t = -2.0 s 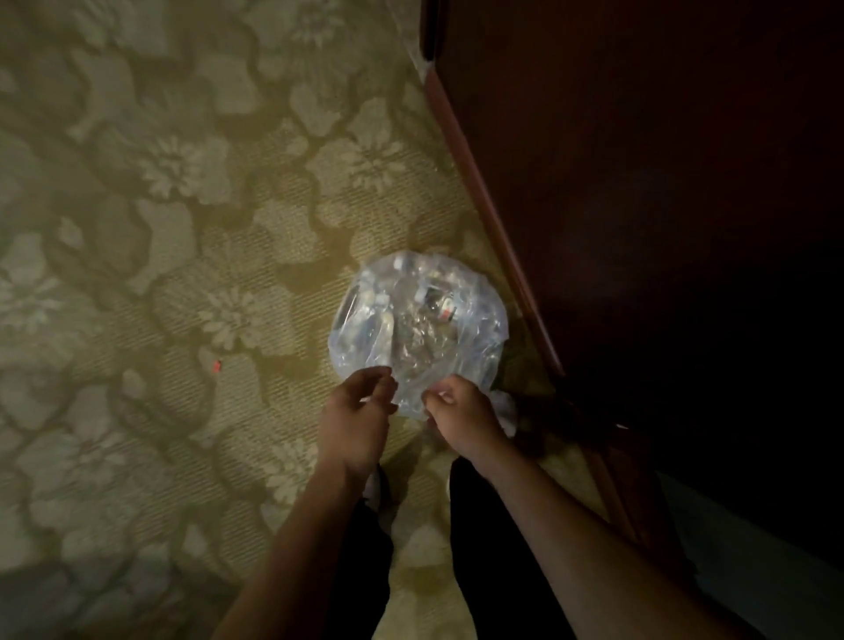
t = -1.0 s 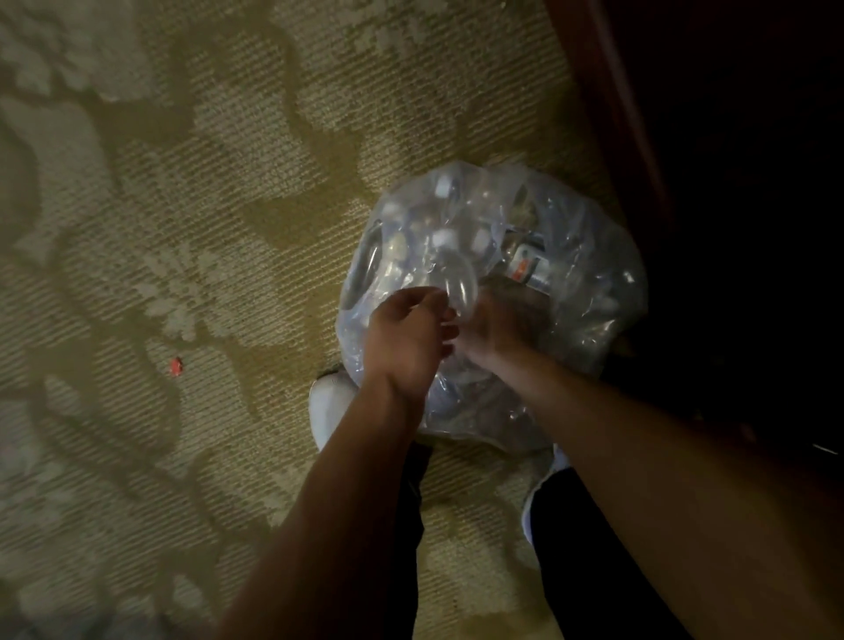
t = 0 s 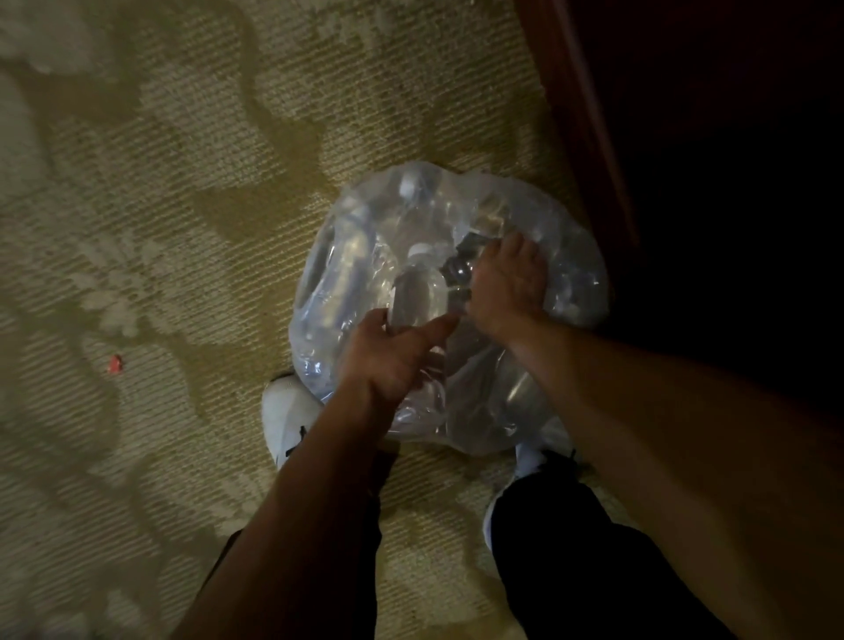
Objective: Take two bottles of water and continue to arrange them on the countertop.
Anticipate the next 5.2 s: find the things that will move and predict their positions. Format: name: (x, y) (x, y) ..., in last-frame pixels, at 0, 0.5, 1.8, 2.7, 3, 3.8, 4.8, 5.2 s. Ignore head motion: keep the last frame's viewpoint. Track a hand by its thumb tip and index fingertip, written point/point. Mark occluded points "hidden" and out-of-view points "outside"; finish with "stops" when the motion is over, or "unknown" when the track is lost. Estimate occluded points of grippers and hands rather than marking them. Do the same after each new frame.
clear water bottle with white cap: (419, 314) (410, 329) hidden hidden hidden hidden hidden hidden
right hand: (474, 283)/(502, 247) (461, 306)/(495, 277) unknown

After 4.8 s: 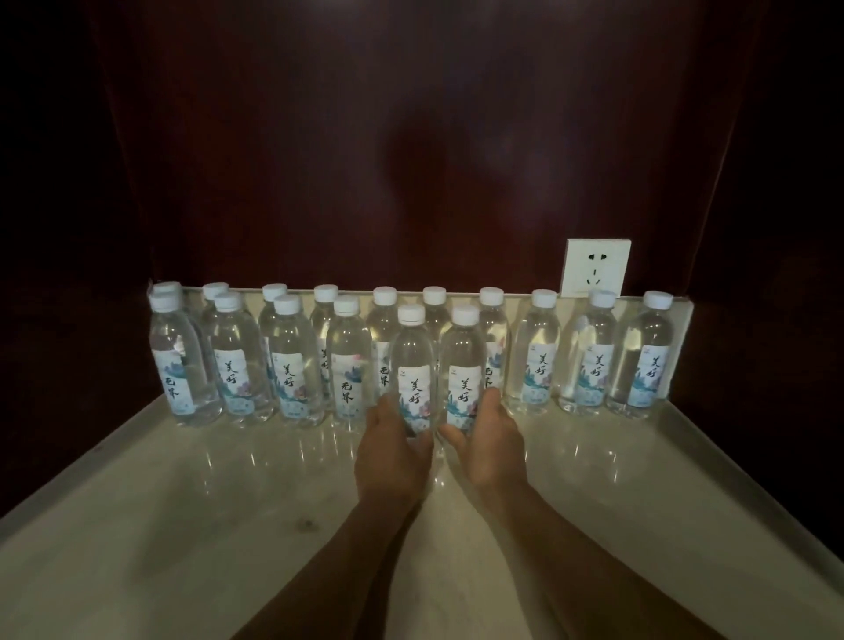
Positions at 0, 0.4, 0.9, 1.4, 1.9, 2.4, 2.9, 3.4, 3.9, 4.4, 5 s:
left hand: (425, 427)/(401, 404) (438, 418)/(393, 396) (427, 406)/(386, 389) (426, 405)/(385, 389) (427, 406)/(387, 390) (424, 416)/(389, 400) (423, 417)/(386, 397) (425, 417)/(387, 397) (424, 421)/(394, 412) (419, 423)/(389, 422) (397, 428)/(384, 449)
right hand: (443, 424)/(473, 407) (443, 417)/(471, 405) (446, 410)/(482, 407) (443, 409)/(479, 407) (443, 410)/(478, 408) (445, 412)/(479, 407) (447, 412)/(480, 407) (447, 411)/(480, 407) (440, 423)/(482, 402) (455, 426)/(477, 411) (455, 440)/(458, 458)

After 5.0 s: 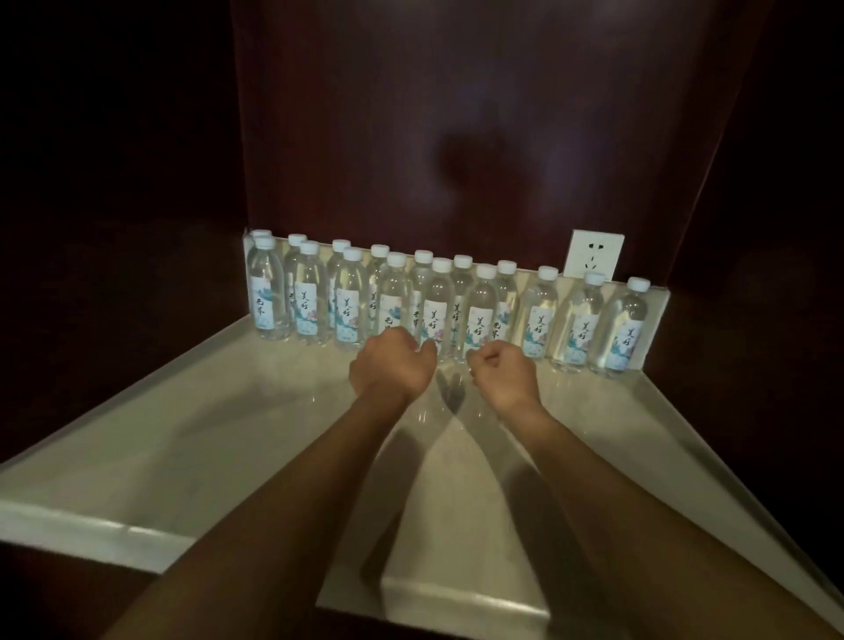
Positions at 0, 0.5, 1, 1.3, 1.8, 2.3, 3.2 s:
left hand: (430, 335)/(418, 352) (26, 427)/(47, 448) outside outside outside outside outside
right hand: (468, 352)/(469, 363) (124, 438)/(111, 461) outside outside outside outside outside

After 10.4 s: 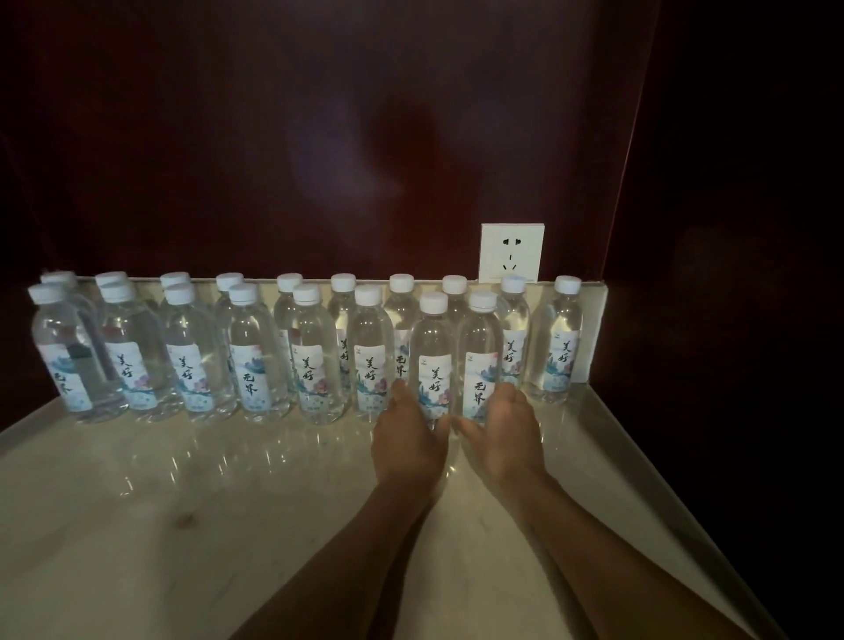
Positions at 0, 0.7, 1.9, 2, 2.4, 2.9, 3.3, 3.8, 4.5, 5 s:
left hand: (451, 412)/(415, 388) (442, 402)/(419, 390) (442, 401)/(423, 388) (444, 402)/(422, 388) (437, 398)/(411, 392) (434, 400)/(415, 396) (435, 400)/(412, 392) (438, 402)/(411, 391) (426, 416)/(406, 400) (196, 534)/(205, 522)
right hand: (451, 413)/(490, 397) (459, 405)/(493, 390) (464, 403)/(498, 388) (462, 403)/(498, 389) (466, 400)/(499, 390) (464, 399)/(497, 389) (466, 401)/(496, 388) (466, 402)/(497, 391) (467, 409)/(503, 396) (257, 515)/(273, 510)

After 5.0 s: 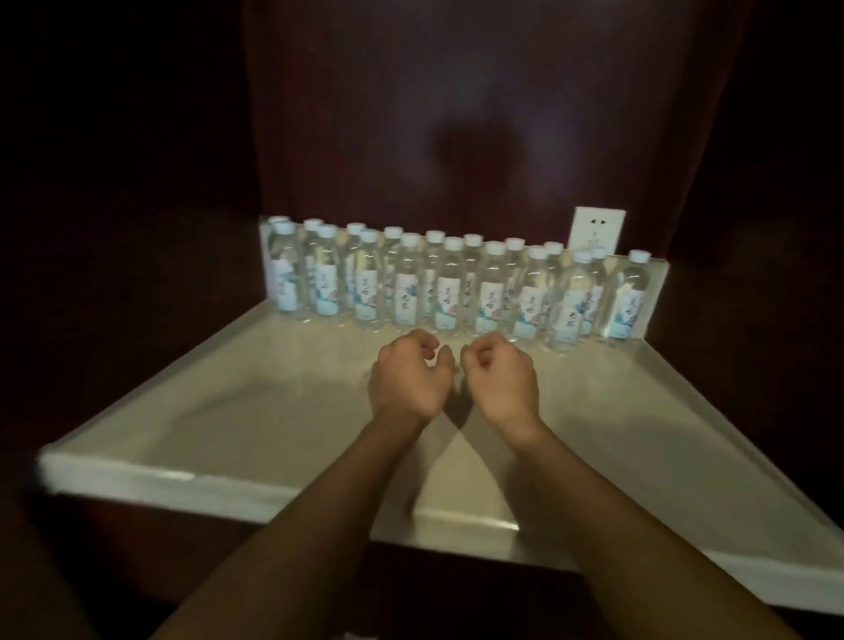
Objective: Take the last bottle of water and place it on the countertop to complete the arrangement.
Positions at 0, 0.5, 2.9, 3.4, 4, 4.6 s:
left hand: (444, 346)/(438, 347) outside outside outside outside outside
right hand: (466, 348)/(468, 351) outside outside outside outside outside

